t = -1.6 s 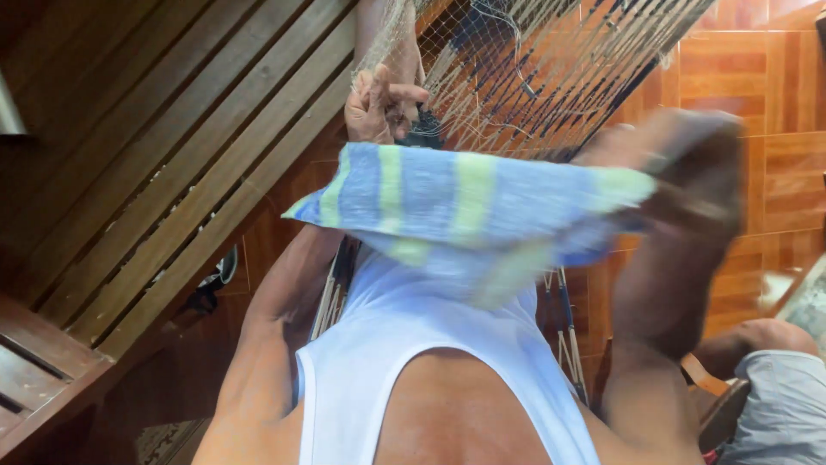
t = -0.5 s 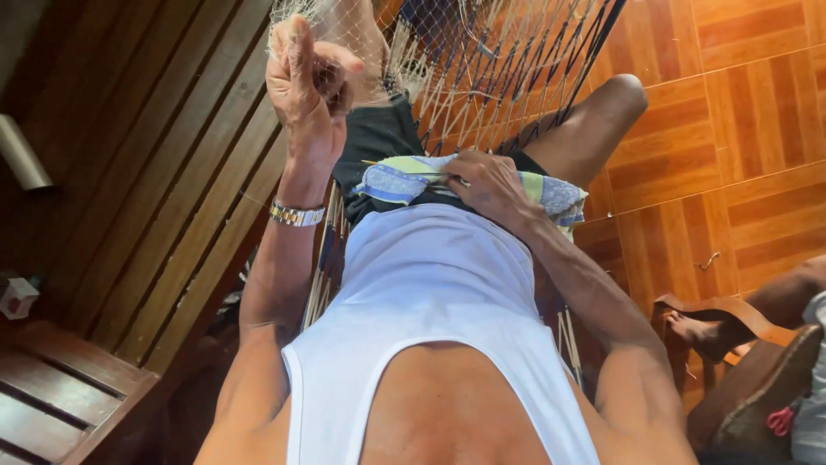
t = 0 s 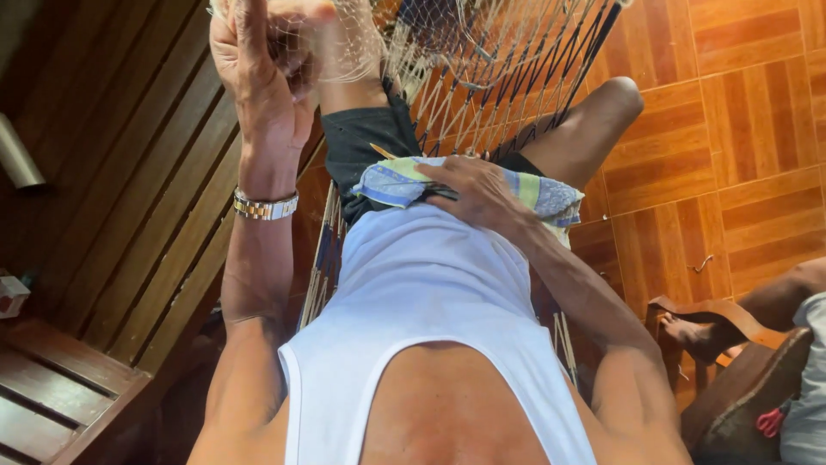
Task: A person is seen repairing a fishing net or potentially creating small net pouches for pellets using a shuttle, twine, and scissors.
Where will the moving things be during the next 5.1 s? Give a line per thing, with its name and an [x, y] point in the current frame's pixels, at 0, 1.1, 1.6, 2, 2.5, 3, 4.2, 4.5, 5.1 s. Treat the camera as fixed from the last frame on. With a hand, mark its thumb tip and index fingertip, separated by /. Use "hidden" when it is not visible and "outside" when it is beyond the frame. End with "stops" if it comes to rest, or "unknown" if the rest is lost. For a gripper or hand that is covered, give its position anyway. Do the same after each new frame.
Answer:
blue and green striped towel: [452, 181] [456, 147] [457, 142] [471, 147] [453, 171] [453, 171] [454, 156] [456, 163] [460, 162]
fishing net: [355, 39] [374, 33] [385, 33] [381, 31] [359, 32] [355, 41] [368, 38] [353, 41] [371, 43]
yellow-handled scissors: [439, 190] hidden hidden [378, 161] [343, 245] [524, 149] [528, 129] [502, 194] [483, 193]
left hand: outside/[282, 39] outside/[281, 43] outside/[295, 55] outside/[288, 34] outside/[267, 45] [263, 4]/[290, 35] [281, 9]/[288, 36] [284, 25]/[285, 68] [301, 23]/[301, 60]
right hand: [428, 200]/[417, 168] [488, 154]/[497, 132] [443, 175]/[447, 150] [392, 156]/[393, 153] [355, 247]/[333, 225] [527, 161]/[519, 155] [518, 140]/[528, 119] [511, 190]/[510, 185] [488, 192]/[486, 170]

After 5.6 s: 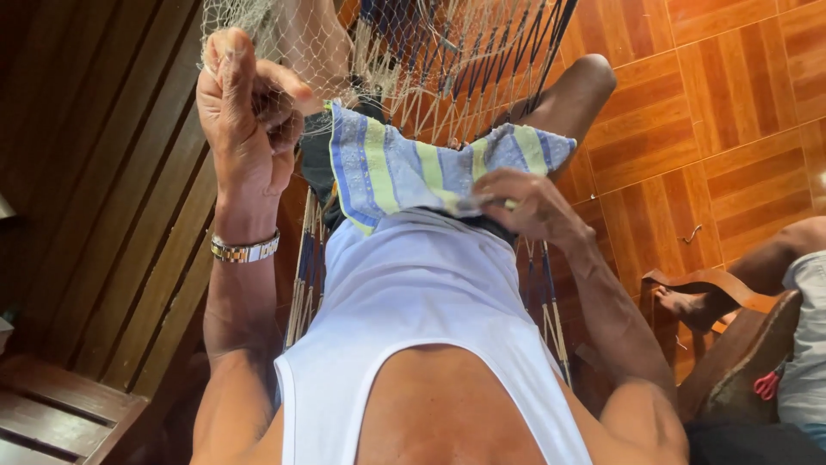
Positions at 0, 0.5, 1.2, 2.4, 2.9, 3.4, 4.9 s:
blue and green striped towel: [439, 171] [435, 167] [434, 143] [440, 158] [430, 157] [432, 163] [455, 137]
fishing net: [323, 49] [312, 44] [304, 58] [320, 53] [304, 54] [321, 85] [357, 72]
yellow-handled scissors: [484, 203] [444, 161] [460, 127] [469, 211] [435, 154] [435, 165] [486, 176]
left hand: [237, 41]/[251, 72] [237, 36]/[240, 80] [233, 46]/[242, 86] [279, 56]/[279, 98] [296, 79]/[296, 123] [311, 105]/[302, 141] [378, 126]/[350, 136]
right hand: [481, 207]/[472, 201] [440, 168]/[439, 157] [455, 121]/[458, 117] [479, 220]/[475, 217] [438, 154]/[431, 144] [442, 163]/[446, 158] [491, 179]/[490, 175]

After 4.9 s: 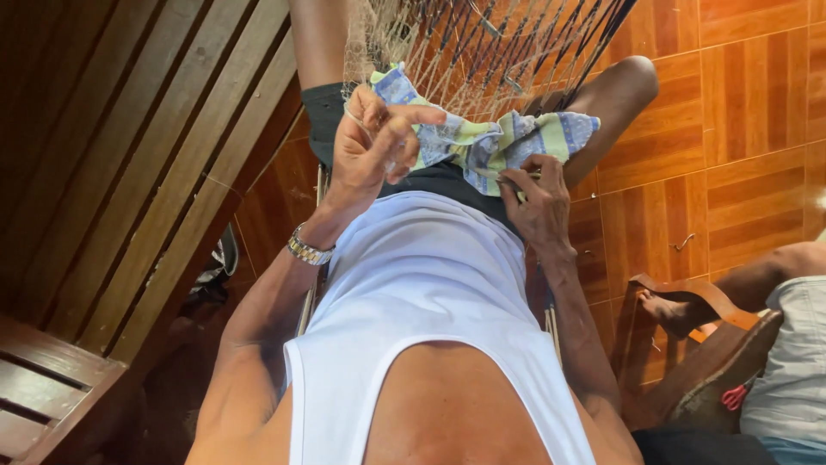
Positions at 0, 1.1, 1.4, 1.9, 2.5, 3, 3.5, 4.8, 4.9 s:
fishing net: [385, 54] [385, 73] [468, 60] [392, 54] [384, 61] [383, 54] [386, 55] [400, 49] [399, 50]
yellow-handled scissors: [503, 178] [502, 197] [512, 192] [512, 192] [495, 185] [502, 191] [514, 194] [461, 185] [461, 183]
left hand: [400, 118]/[368, 125] [459, 175]/[377, 127] [525, 141]/[434, 88] [433, 128]/[369, 96] [426, 166]/[367, 116] [428, 189]/[374, 127] [426, 195]/[375, 130] [416, 218]/[378, 141] [417, 219]/[381, 141]
right hand: [505, 179]/[505, 174] [452, 212]/[447, 182] [373, 220]/[393, 220] [444, 196]/[437, 185] [517, 174]/[512, 164] [514, 200]/[508, 181] [524, 207]/[518, 174] [490, 205]/[456, 187] [488, 204]/[454, 185]

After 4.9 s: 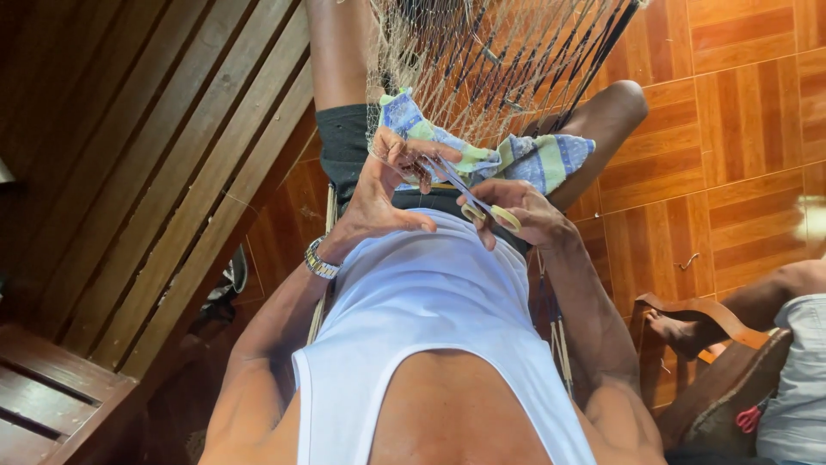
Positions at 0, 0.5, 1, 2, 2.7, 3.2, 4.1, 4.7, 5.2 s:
fishing net: [419, 80] [411, 83] [411, 84] [365, 79] [371, 54] [366, 60] [414, 69] [420, 76] [425, 71]
yellow-handled scissors: [475, 201] [474, 203] [472, 196] [521, 193] stops
wooden netting shuttle: [436, 187] [436, 187] [436, 187] [436, 187] [424, 195] [425, 204] [560, 163] [565, 166] [593, 166]
left hand: [435, 235]/[401, 162] [433, 236]/[398, 161] [437, 236]/[399, 164] [336, 122]/[356, 136] [326, 145]/[332, 85] [323, 144]/[322, 83] [335, 124]/[340, 81] [313, 120]/[316, 82] [307, 122]/[296, 82]
right hand: [500, 222]/[466, 204] [502, 222]/[469, 208] [496, 214]/[467, 200] [521, 200]/[522, 189] [425, 192]/[425, 182] [445, 193]/[433, 185] [509, 142]/[498, 144] [533, 141]/[511, 138] [561, 139]/[547, 120]

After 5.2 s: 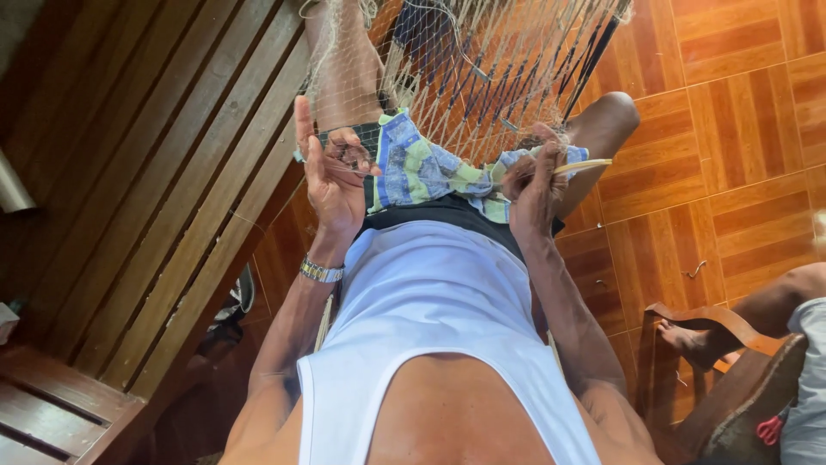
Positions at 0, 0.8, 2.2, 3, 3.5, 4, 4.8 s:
fishing net: [419, 90] [431, 96] [428, 60] [406, 93] [410, 112] [406, 110] [424, 127]
wooden netting shuttle: [573, 167] [630, 173] [686, 46] [536, 143] [535, 152] [535, 148] [552, 137]
left hand: [310, 141]/[300, 105] [310, 144]/[305, 106] [419, 129]/[431, 122] [402, 139]/[417, 136] [411, 148]/[413, 155] [402, 141]/[405, 144] [408, 137]/[416, 136]
right hand: [552, 149]/[537, 131] [622, 153]/[613, 132] [657, 26]/[636, 29] [494, 145]/[478, 124] [498, 145]/[485, 140] [506, 145]/[494, 141] [522, 140]/[510, 140]

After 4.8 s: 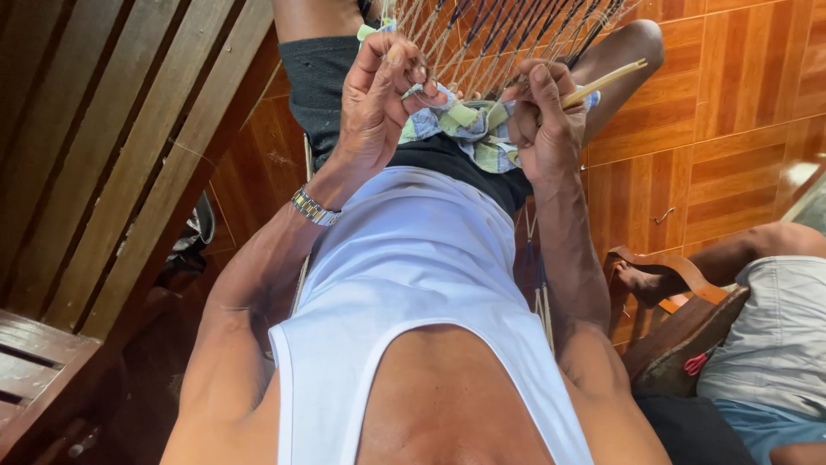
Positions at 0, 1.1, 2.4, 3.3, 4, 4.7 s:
fishing net: [419, 45] [413, 33] outside [327, 20] [326, 29] [336, 29]
yellow-handled scissors: [506, 150] [506, 150] [506, 150] [513, 157] [518, 169] [493, 194]
wooden netting shuttle: [596, 85] [583, 92] [412, 119] [400, 125] stops
left hand: [398, 60]/[408, 58] [415, 63]/[421, 58] [357, 46]/[366, 39] [326, 70]/[335, 62] [324, 74]/[336, 71] [338, 81]/[350, 73]
right hand: [541, 74]/[525, 72] [521, 83]/[526, 64] [408, 123]/[412, 91] [522, 165]/[525, 141] [539, 183]/[533, 161] [511, 223]/[518, 179]

